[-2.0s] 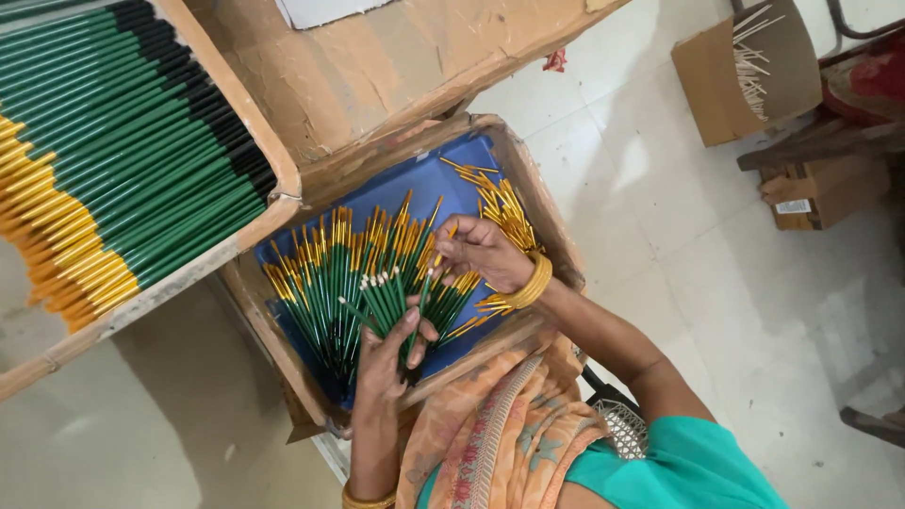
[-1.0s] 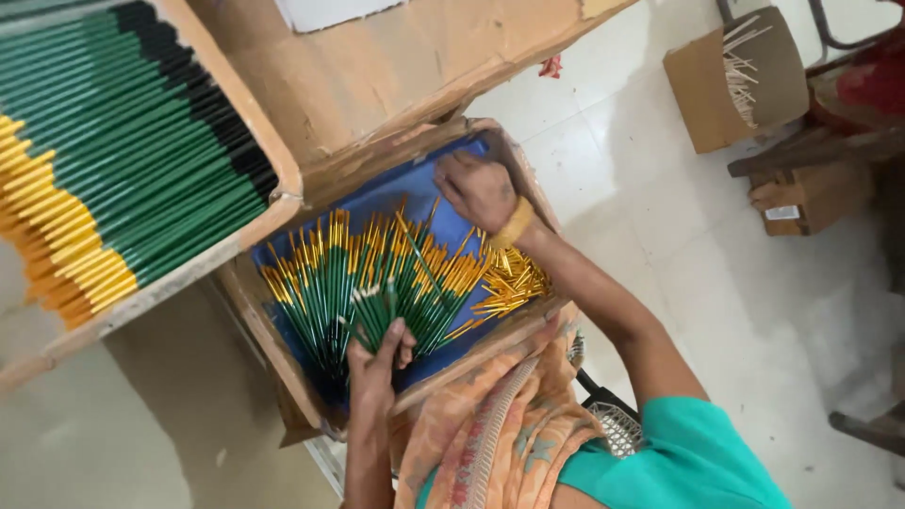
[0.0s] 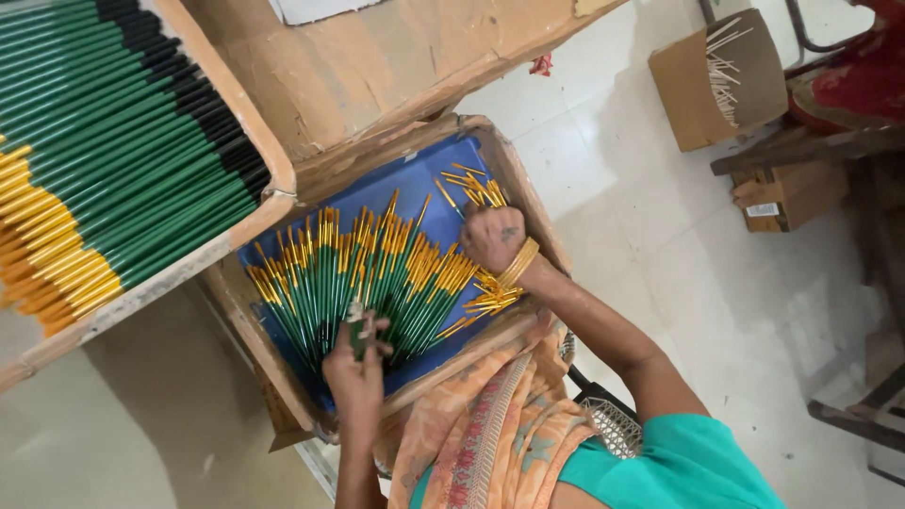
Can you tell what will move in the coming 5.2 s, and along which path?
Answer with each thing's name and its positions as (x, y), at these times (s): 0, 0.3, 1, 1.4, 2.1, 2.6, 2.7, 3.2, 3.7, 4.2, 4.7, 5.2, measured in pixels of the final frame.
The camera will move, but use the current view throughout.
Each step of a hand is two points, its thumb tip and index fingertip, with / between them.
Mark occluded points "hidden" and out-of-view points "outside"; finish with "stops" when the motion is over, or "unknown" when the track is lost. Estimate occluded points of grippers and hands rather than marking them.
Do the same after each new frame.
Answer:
bunch of green brush handles: (359, 332) (391, 318) (368, 304) (379, 307) (372, 333) (359, 315) (362, 312) (399, 323) (352, 324) (379, 306) (389, 314) (429, 310)
gold brush tip: hidden hidden (434, 219) (430, 255) hidden hidden hidden hidden hidden hidden hidden hidden
gold brush tip: hidden hidden hidden hidden hidden (426, 224) (420, 246) (419, 266) hidden hidden hidden hidden
left hand: (374, 331)/(369, 311) (410, 313)/(421, 302) (393, 310)/(394, 291) (402, 318)/(409, 304) (381, 335)/(376, 319) (387, 324)/(387, 304) (390, 323)/(395, 304) (401, 334)/(394, 313) (369, 333)/(370, 322) (408, 315)/(415, 300) (383, 320)/(378, 289) (428, 322)/(431, 294)
right hand: (464, 225)/(471, 220) (441, 221)/(441, 217) (430, 223)/(427, 224) (430, 248)/(429, 255) (422, 223)/(424, 207) (419, 230)/(418, 231) (420, 243)/(418, 247) (417, 263)/(422, 271) (459, 172)/(453, 157) (439, 239)/(437, 243) (450, 277)/(450, 289) (485, 294)/(473, 275)

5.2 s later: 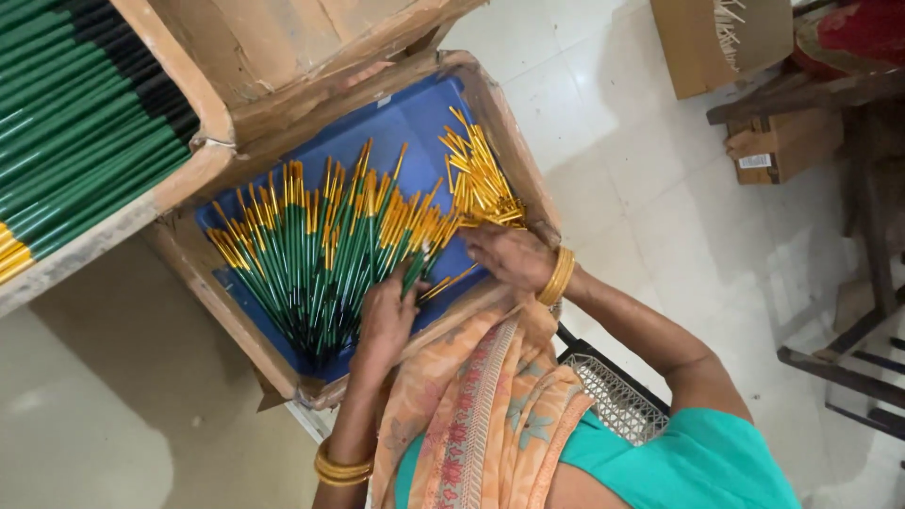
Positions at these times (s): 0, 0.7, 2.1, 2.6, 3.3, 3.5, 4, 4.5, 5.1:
bunch of green brush handles: (413, 274) (391, 269) (339, 295) (343, 274) (344, 259) (353, 257) (357, 267) (338, 286) (337, 265)
gold brush tip: hidden hidden hidden hidden hidden (409, 189) (410, 208) hidden hidden
left hand: (412, 287)/(415, 258) (391, 275)/(395, 240) (361, 294)/(369, 275) (357, 285)/(364, 269) (377, 266)/(383, 247) (382, 263)/(389, 243) (394, 272)/(394, 255) (355, 297)/(359, 280) (378, 273)/(382, 257)
right hand: (471, 256)/(459, 236) (440, 202)/(419, 191) (451, 185)/(429, 167) (406, 164)/(403, 146) (417, 149)/(421, 138) (410, 180)/(408, 183) (407, 202)/(407, 209) (401, 166)/(388, 146) (397, 211)/(396, 215)

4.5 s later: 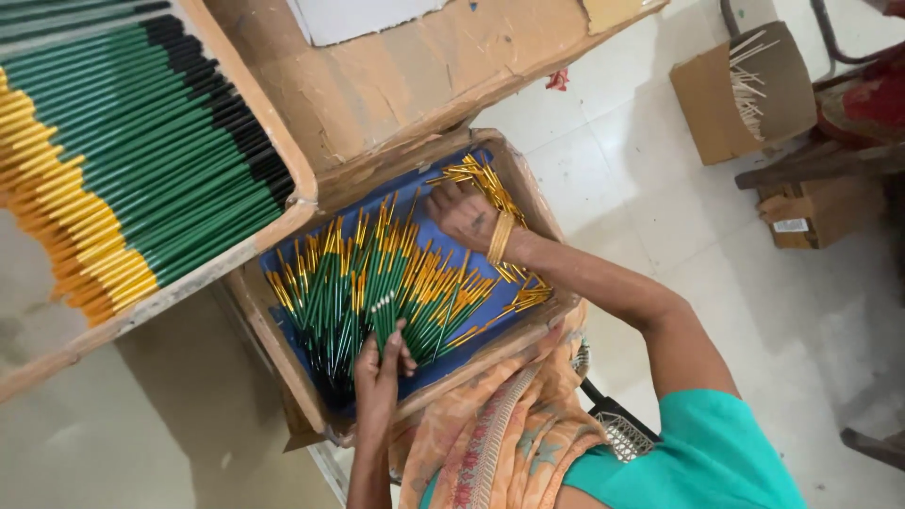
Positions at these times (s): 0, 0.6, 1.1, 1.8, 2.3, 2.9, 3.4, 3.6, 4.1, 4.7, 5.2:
bunch of green brush handles: (383, 324) (386, 304) (379, 325) (390, 305) (405, 320) (389, 309) (397, 303) (395, 303) (386, 325) (392, 307) (404, 319)
gold brush tip: hidden (429, 265) (450, 254) stops
left hand: (398, 335)/(402, 318) (422, 314)/(426, 299) (392, 337)/(397, 322) (415, 317)/(422, 306) (419, 320)/(421, 304) (411, 322)/(412, 300) (424, 316)/(430, 302) (424, 314)/(429, 303) (398, 333)/(404, 319) (415, 314)/(428, 301) (412, 322)/(412, 314)
right hand: (445, 217)/(435, 200) (443, 259)/(442, 262) (437, 202)/(438, 193) (440, 253)/(436, 256) (437, 267)/(436, 271) (449, 214)/(447, 210) (452, 236)/(450, 240) (447, 251)/(449, 252) (450, 200)/(441, 183) (439, 249)/(437, 256) (429, 249)/(432, 249)

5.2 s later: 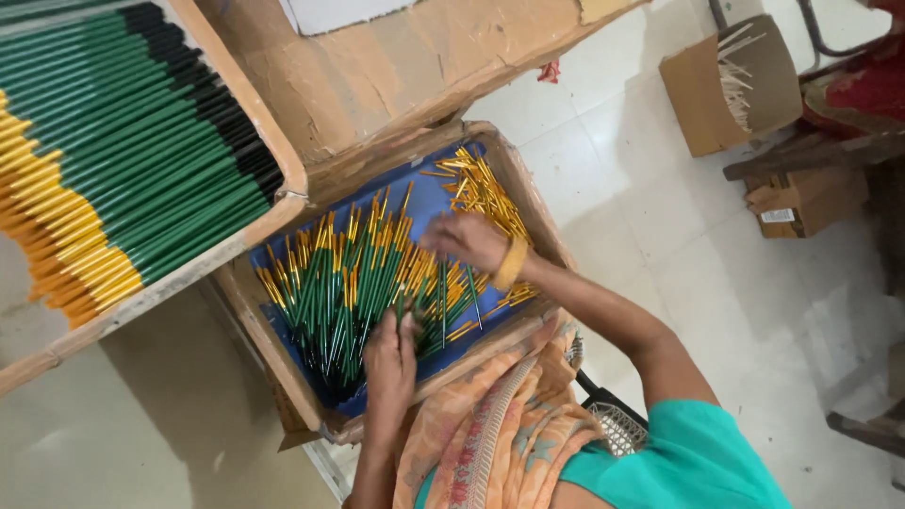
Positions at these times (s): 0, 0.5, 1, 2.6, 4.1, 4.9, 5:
bunch of green brush handles: (400, 315) (406, 309) (423, 306) hidden hidden hidden hidden
gold brush tip: hidden (434, 185) (440, 262) hidden hidden hidden hidden
left hand: (408, 319)/(408, 311) (401, 322)/(402, 302) (413, 317)/(422, 304) outside outside outside outside
right hand: (425, 245)/(427, 245) (439, 194)/(440, 188) (441, 250)/(441, 255) outside outside outside outside

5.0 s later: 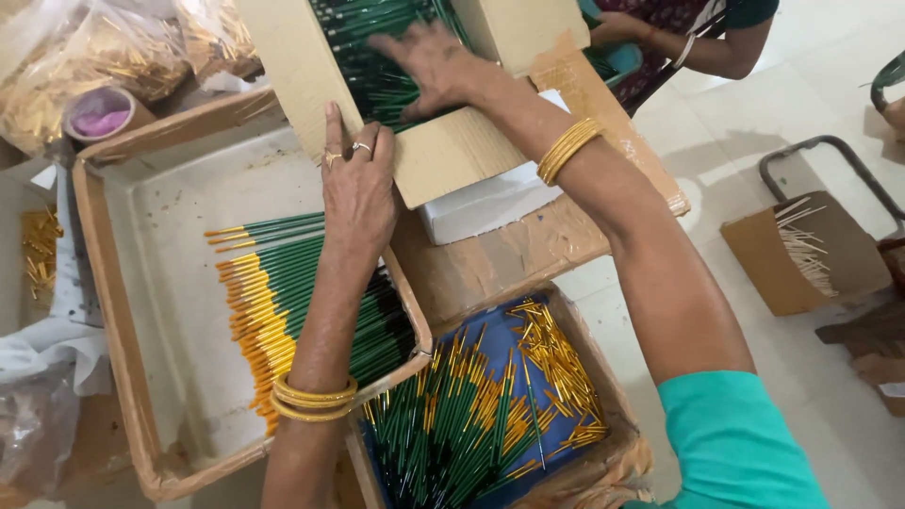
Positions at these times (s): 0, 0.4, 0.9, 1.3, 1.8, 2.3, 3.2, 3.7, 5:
thick bunch of green brush handles: hidden hidden hidden hidden (452, 11) (581, 82) (489, 291) (488, 283) (486, 276)
cardboard box with handwritten numbers: (410, 73) (410, 60) (404, 61) (403, 58) (410, 58) (406, 45) (380, 59) (388, 50) (461, 88)
left hand: (381, 161)/(387, 126) (380, 164)/(387, 126) (379, 164)/(384, 125) (376, 156)/(378, 120) (369, 158)/(373, 113) (396, 148)/(369, 121) (397, 97)/(324, 51) (391, 103)/(358, 38) (548, 281)/(518, 259)
right hand: (410, 119)/(373, 32) (411, 99)/(383, 53) (406, 104)/(379, 38) (380, 71)/(370, 11) outside (567, 60)/(563, 31) (454, 298)/(469, 272) (454, 291)/(466, 270) (465, 295)/(481, 246)

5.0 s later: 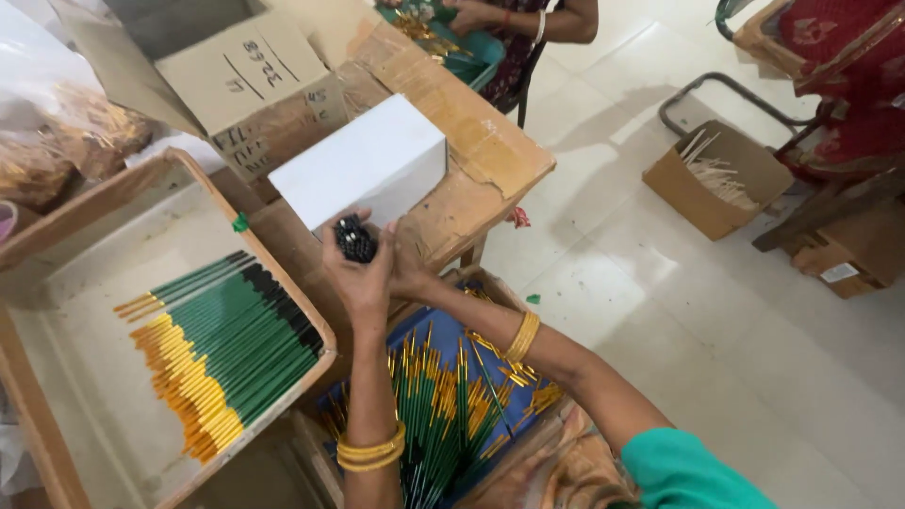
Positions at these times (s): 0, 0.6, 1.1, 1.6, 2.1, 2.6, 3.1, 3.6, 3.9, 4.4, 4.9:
thick bunch of green brush handles: (358, 243) (360, 252) (355, 254) (344, 289) (413, 356) (478, 428) (465, 427) (476, 423) (474, 423) (453, 428) (469, 415)
left hand: (395, 225)/(363, 214) (386, 229)/(371, 236) (380, 230)/(363, 235) (385, 261)/(366, 268) (451, 344)/(442, 318) (511, 443)/(502, 415) (493, 438)/(486, 420) (491, 438)/(485, 425) (488, 431)/(478, 418) (458, 418)/(451, 409) (484, 437)/(477, 418)
right hand: (358, 270)/(360, 224) (361, 276)/(363, 247) (357, 279)/(357, 250) (367, 324)/(362, 268) (418, 333)/(400, 323) (437, 355)/(415, 352) (470, 427)/(453, 417) (490, 424)/(479, 414) (486, 418)/(478, 406) (491, 427)/(465, 423) (473, 414)/(470, 399)

